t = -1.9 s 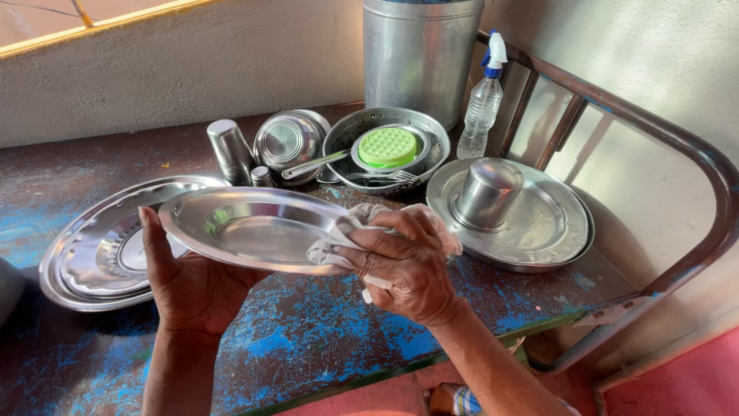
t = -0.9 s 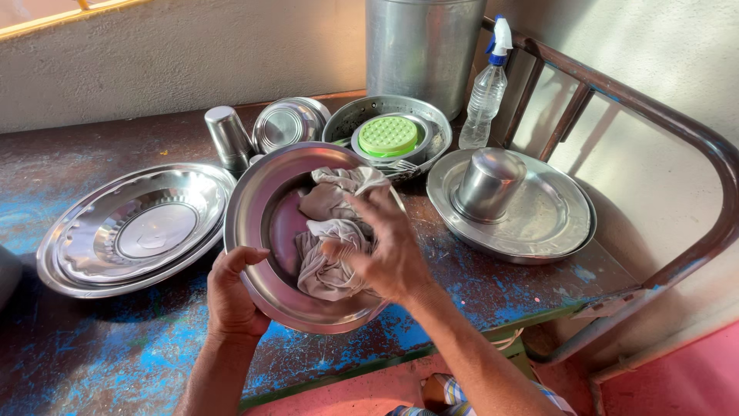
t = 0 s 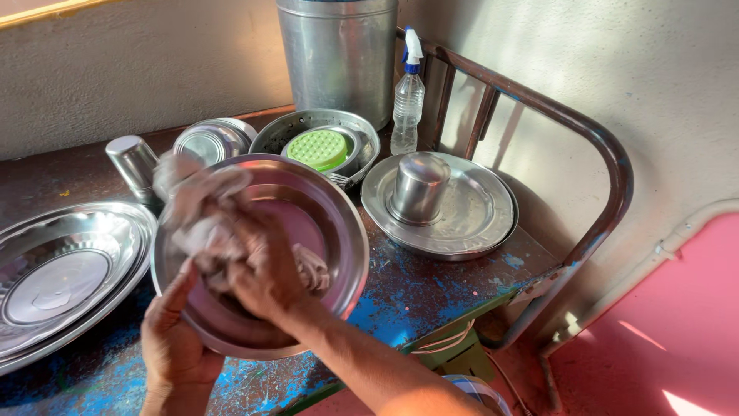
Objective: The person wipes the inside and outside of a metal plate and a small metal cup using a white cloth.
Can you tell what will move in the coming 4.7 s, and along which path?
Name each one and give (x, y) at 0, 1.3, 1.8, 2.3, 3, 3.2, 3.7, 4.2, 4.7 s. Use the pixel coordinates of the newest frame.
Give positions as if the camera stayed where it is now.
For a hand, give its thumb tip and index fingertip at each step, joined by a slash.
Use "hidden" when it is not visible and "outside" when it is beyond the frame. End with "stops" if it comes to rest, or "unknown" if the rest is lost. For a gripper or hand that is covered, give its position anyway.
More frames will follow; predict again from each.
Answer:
plain round steel plate: (261, 254) (233, 244) (260, 257) (243, 229) (229, 242) (218, 252) (259, 269) (254, 253) (253, 229)
white cloth: (214, 225) (165, 250) (235, 188) (277, 152) (208, 162) (146, 209) (267, 178) (258, 170) (189, 171)
left hand: (168, 271)/(186, 258) (171, 295)/(149, 243) (210, 298)/(203, 244) (203, 293)/(182, 229) (212, 300)/(165, 236) (173, 292)/(168, 242) (214, 301)/(199, 248) (215, 289)/(199, 245) (217, 272)/(205, 225)
right hand: (221, 260)/(210, 210) (208, 305)/(185, 250) (230, 209)/(227, 170) (247, 186)/(254, 149) (190, 172)/(200, 119) (159, 244)/(136, 175) (274, 167)/(273, 144) (281, 171)/(277, 158) (233, 174)/(244, 146)

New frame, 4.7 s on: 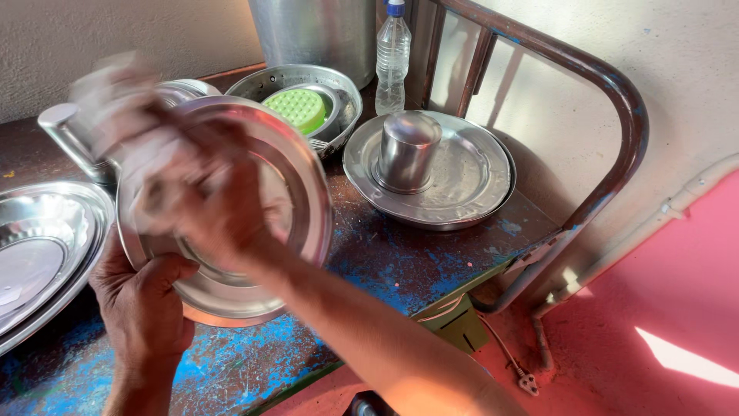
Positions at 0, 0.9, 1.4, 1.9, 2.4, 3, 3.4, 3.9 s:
plain round steel plate: (225, 211) (215, 245) (226, 212) (223, 231) (206, 239) (188, 257) (224, 250) (243, 239)
white cloth: (139, 144) (84, 228) (55, 194) (84, 219) (198, 129) (86, 187) (249, 141) (228, 121)
left hand: (186, 262)/(166, 209) (138, 286)/(146, 250) (174, 278)/(141, 222) (168, 297)/(135, 231) (167, 311)/(134, 243) (144, 320)/(151, 290) (175, 310)/(163, 249) (190, 309)/(184, 254)
right hand: (195, 147)/(206, 112) (143, 233)/(105, 173) (189, 184)/(177, 131) (157, 242)/(109, 184) (213, 155)/(202, 104) (152, 209)/(96, 142) (240, 114)/(234, 110) (181, 203)/(141, 147)

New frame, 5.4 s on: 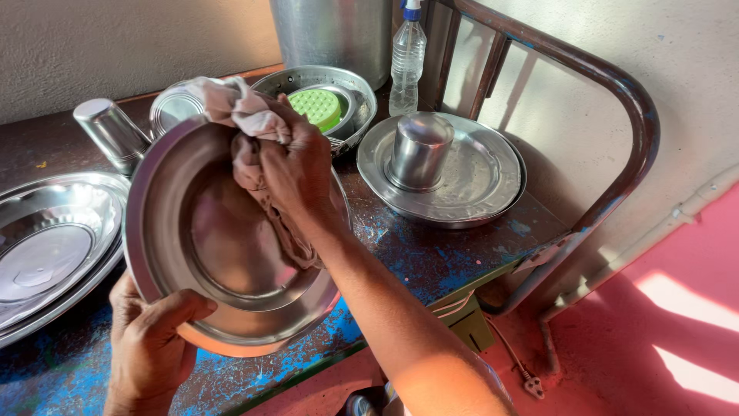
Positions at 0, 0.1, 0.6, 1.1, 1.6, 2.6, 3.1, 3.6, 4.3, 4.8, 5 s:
plain round steel plate: (237, 235) (239, 237) (242, 225) (211, 219) (242, 217) (187, 191) (214, 214) (161, 226) (190, 222) (117, 189) (112, 183)
white cloth: (252, 129) (218, 132) (281, 132) (226, 143) (248, 146) (217, 153) (236, 161) (266, 141) (281, 164) (164, 251) (247, 180)
left hand: (198, 307)/(194, 281) (206, 302)/(205, 293) (194, 289)/(199, 250) (151, 274)/(147, 219) (187, 264)/(170, 220) (119, 240)/(126, 195) (125, 247)/(144, 211) (59, 260)/(77, 230) (112, 266)/(91, 218) (59, 243)/(44, 221) (55, 251)/(41, 229)
right hand: (235, 127)/(223, 92) (189, 169)/(169, 126) (276, 129)/(260, 97) (195, 164)/(178, 117) (225, 174)/(212, 130) (195, 230)/(178, 195) (206, 211)/(206, 187) (272, 173)/(273, 139) (273, 118)/(277, 100) (204, 234)/(194, 206) (262, 165)/(265, 146)

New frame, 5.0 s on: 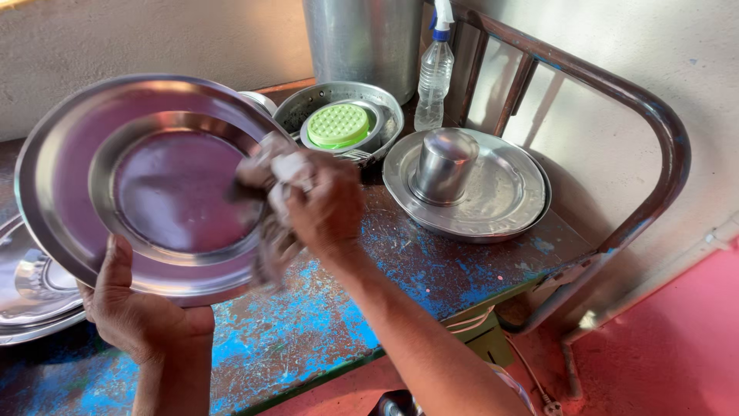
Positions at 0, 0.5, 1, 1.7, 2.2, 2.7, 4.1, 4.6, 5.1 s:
plain round steel plate: (162, 191) (67, 191) (286, 117) (487, 138) (547, 154) (503, 177) (460, 188) stops
white cloth: (277, 191) (245, 272) (301, 245) (459, 243) (505, 240) (477, 257) (285, 211) (209, 246) (210, 279)
wide steel cup: (445, 165) (445, 165) (445, 165) (445, 165) (465, 156) (499, 147) (461, 167) stops
scalloped-rim steel plate: (37, 283) (37, 283) (37, 283) (37, 283) (37, 283) (37, 283) (37, 283) (37, 283) (57, 250)
left hand: (114, 248)/(102, 229) (22, 246)/(46, 219) (215, 161)/(229, 144) (391, 160)/(362, 112) (449, 162)/(409, 136) (480, 154)/(436, 119) (264, 156)/(277, 140) (182, 233)/(179, 214) (158, 263)/(141, 255)
right hand: (291, 178)/(295, 160) (227, 220)/(226, 234) (309, 178)/(303, 185) (492, 178)/(486, 175) (547, 188)/(535, 191) (488, 193)/(471, 208) (267, 151)/(266, 159) (202, 244)/(194, 215) (189, 274)/(192, 253)

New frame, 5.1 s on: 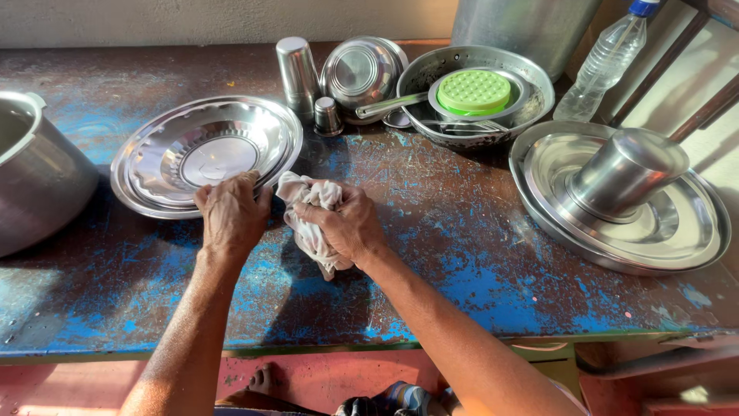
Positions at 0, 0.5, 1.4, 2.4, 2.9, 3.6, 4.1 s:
white cloth: (314, 220) (309, 228) (345, 246) (436, 253) (436, 210) (507, 179) (366, 183)
scalloped-rim steel plate: (214, 154) (219, 164) (282, 175) (310, 182) (328, 123) (375, 158) (380, 168)
left hand: (270, 189)/(257, 177) (263, 189)/(255, 195) (341, 219)/(333, 204) (254, 204)/(250, 196) (279, 174)/(269, 145) (321, 190)/(315, 176) (322, 182)/(321, 164)
right hand: (299, 209)/(304, 189) (292, 214)/(296, 197) (345, 191)/(335, 197) (418, 201)/(438, 225) (475, 146)/(460, 162) (555, 177)/(550, 145) (388, 234)/(366, 184)

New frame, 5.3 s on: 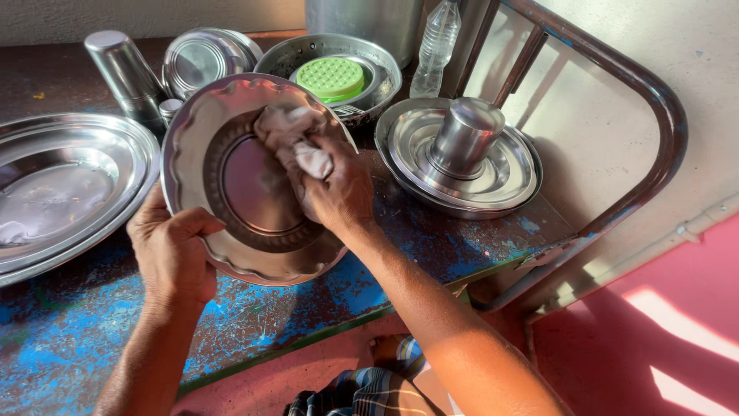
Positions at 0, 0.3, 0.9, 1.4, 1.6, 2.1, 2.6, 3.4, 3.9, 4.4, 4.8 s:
white cloth: (294, 139) (282, 177) (315, 113) (326, 97) (163, 158) (208, 147) (200, 196) (283, 136) (281, 149) (208, 153) (205, 192)
scalloped-rim steel plate: (263, 179) (252, 180) (267, 200) (284, 196) (267, 187) (250, 178) (234, 167) (242, 166) (232, 149) (241, 158) (244, 162)
left hand: (213, 218)/(202, 170) (187, 195)/(180, 171) (211, 217)/(206, 169) (226, 238)/(220, 155) (209, 224)/(206, 173) (185, 190)/(180, 159) (167, 174)/(167, 146) (173, 177)/(166, 153) (167, 153)/(160, 131) (172, 162)/(170, 131) (171, 164)/(171, 137)
right hand: (304, 176)/(301, 144) (303, 202)/(298, 174) (311, 138)/(329, 98) (298, 109)/(315, 85) (213, 179)/(198, 146) (236, 171)/(234, 141) (224, 225)/(217, 189) (269, 167)/(269, 129) (278, 169)/(273, 149) (235, 183)/(227, 154) (208, 250)/(206, 209)

